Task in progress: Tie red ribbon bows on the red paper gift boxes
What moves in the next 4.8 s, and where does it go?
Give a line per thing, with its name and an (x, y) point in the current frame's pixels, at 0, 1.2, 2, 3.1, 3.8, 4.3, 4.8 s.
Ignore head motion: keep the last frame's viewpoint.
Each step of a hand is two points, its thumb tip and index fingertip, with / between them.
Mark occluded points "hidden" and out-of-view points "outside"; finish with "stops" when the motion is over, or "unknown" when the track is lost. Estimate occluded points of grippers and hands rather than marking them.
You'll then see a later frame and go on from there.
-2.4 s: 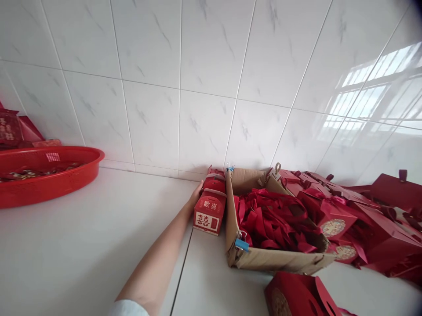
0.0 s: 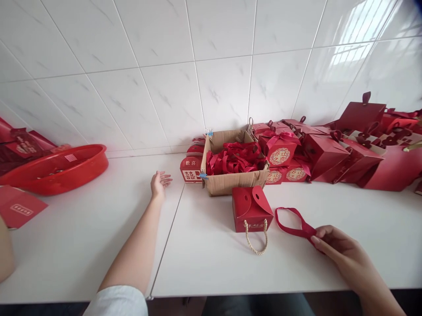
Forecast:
red gift box with gold rope handle: (251, 209) (251, 209) (252, 209) (259, 209) stops
red satin ribbon: (300, 230) hidden (288, 229) (292, 233) (285, 219) (302, 168) (305, 184)
left hand: (159, 170)/(165, 173) (252, 168)/(251, 179) (254, 209)/(256, 194) (251, 208)/(256, 192) (221, 194)/(235, 172) (255, 207)/(253, 189) (235, 194)/(235, 185)

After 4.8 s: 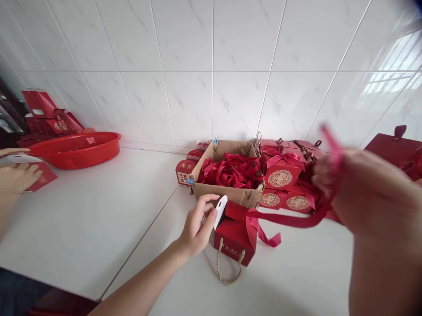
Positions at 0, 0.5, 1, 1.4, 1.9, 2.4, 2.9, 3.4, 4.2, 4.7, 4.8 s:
red gift box with gold rope handle: (236, 235) (239, 240) (240, 240) (240, 245) (240, 246) (243, 245) (212, 238) (212, 238) (238, 242) (244, 240) (242, 242)
red satin ribbon: (290, 220) (256, 231) (255, 228) (256, 233) (257, 234) (211, 184) (180, 211) (205, 215) (240, 220) (247, 218) (244, 220)
left hand: (215, 210)/(218, 200) (213, 212)/(217, 201) (212, 212)/(217, 201) (218, 216)/(221, 205) (215, 203)/(211, 218) (156, 104)/(159, 116) (160, 121)/(160, 149) (197, 147)/(194, 170) (221, 150)/(228, 147) (235, 159)/(238, 159) (238, 158)/(242, 149)
right hand: (313, 161)/(311, 177) (234, 212)/(244, 220) (236, 212)/(247, 220) (236, 213)/(240, 221) (240, 207)/(246, 216) (271, 248)/(271, 228) (240, 245)/(242, 228) (270, 205)/(264, 201) (296, 168)/(295, 176) (308, 162)/(303, 178) (304, 163)/(299, 176)

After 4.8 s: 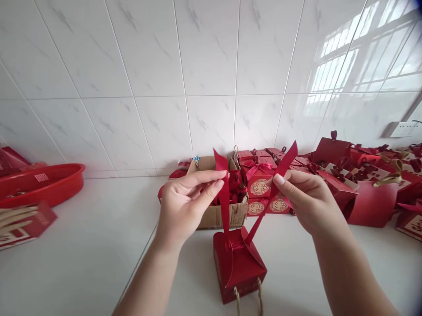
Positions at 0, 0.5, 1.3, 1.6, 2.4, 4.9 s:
red satin ribbon: (237, 242) (241, 237) (239, 241) (239, 244) (236, 241) (230, 208)
left hand: (223, 183)/(225, 176) (224, 183)/(226, 171) (223, 190)/(223, 161) (224, 191)/(223, 161) (212, 180)/(209, 156) unknown
right hand: (276, 179)/(275, 190) (277, 168)/(277, 181) (279, 173)/(282, 183) (278, 173)/(283, 182) (286, 165)/(282, 173) (253, 194)/(241, 193)

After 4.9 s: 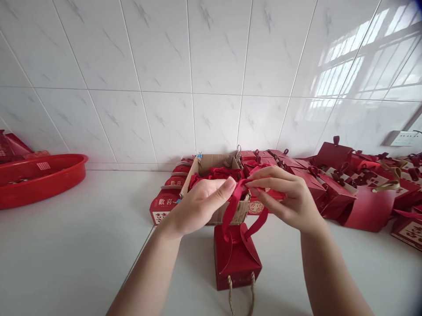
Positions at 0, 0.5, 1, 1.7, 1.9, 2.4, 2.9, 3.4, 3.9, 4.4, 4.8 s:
red satin ribbon: (236, 202) (252, 204) (240, 239) (241, 247) (241, 247) (238, 245) (242, 244) stops
right hand: (258, 191)/(246, 188) (290, 199)/(288, 201) (314, 247)/(316, 255) (305, 249)/(299, 236) (264, 263)/(250, 236) (245, 258)/(236, 234) (257, 246)/(263, 250) (259, 254)/(270, 265) (257, 249)/(269, 263) (259, 249)/(273, 262) (275, 245)/(270, 256)

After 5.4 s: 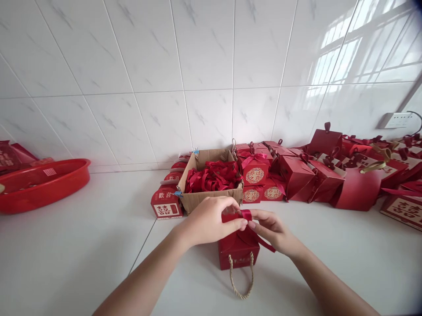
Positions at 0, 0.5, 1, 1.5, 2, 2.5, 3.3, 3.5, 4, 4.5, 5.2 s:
red satin ribbon: (244, 219) (244, 215) (245, 218) (239, 224) (234, 223) (234, 223) (238, 218) (240, 216) (238, 219) stops
left hand: (247, 223)/(242, 217) (242, 209)/(238, 221) (245, 210)/(244, 214) (227, 231)/(215, 225) (223, 228)/(214, 224) (216, 229)/(214, 223) (243, 199)/(240, 178) (242, 222)/(232, 212) (237, 225)/(235, 222) (235, 223)/(232, 227) (236, 230)/(232, 226)
right hand: (250, 223)/(240, 225) (247, 216)/(245, 215) (246, 216)/(244, 212) (245, 221)/(239, 225) (245, 223)/(242, 230) (244, 216)/(244, 228) (239, 222)/(238, 232) (241, 222)/(240, 230) (244, 223)/(248, 223) (240, 229)/(237, 228) (238, 223)/(238, 235)

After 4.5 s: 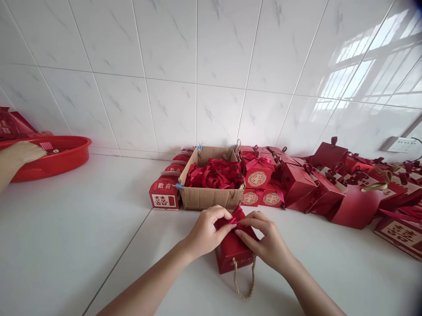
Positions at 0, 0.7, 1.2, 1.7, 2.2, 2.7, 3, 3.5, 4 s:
red gift box with gold rope handle: (236, 245) (234, 243) (234, 244) (233, 256) (232, 256) (231, 253) (231, 253) stops
red satin ribbon: (235, 220) (235, 219) (236, 229) (232, 233) (228, 234) (224, 239) (226, 240) (231, 242) (236, 240)
left hand: (234, 223)/(231, 227) (235, 230)/(230, 226) (227, 233)/(229, 235) (220, 231)/(225, 233) (224, 228)/(226, 232) (224, 220)/(222, 229) (227, 223)/(223, 234) (232, 231)/(216, 234) (236, 240)/(211, 235)
right hand: (238, 230)/(235, 228) (237, 224)/(235, 236) (247, 221)/(241, 216) (242, 231)/(237, 226) (245, 234)/(229, 231) (245, 242)/(226, 247) (245, 244)/(226, 249) (251, 233)/(248, 228) (255, 227)/(255, 225)

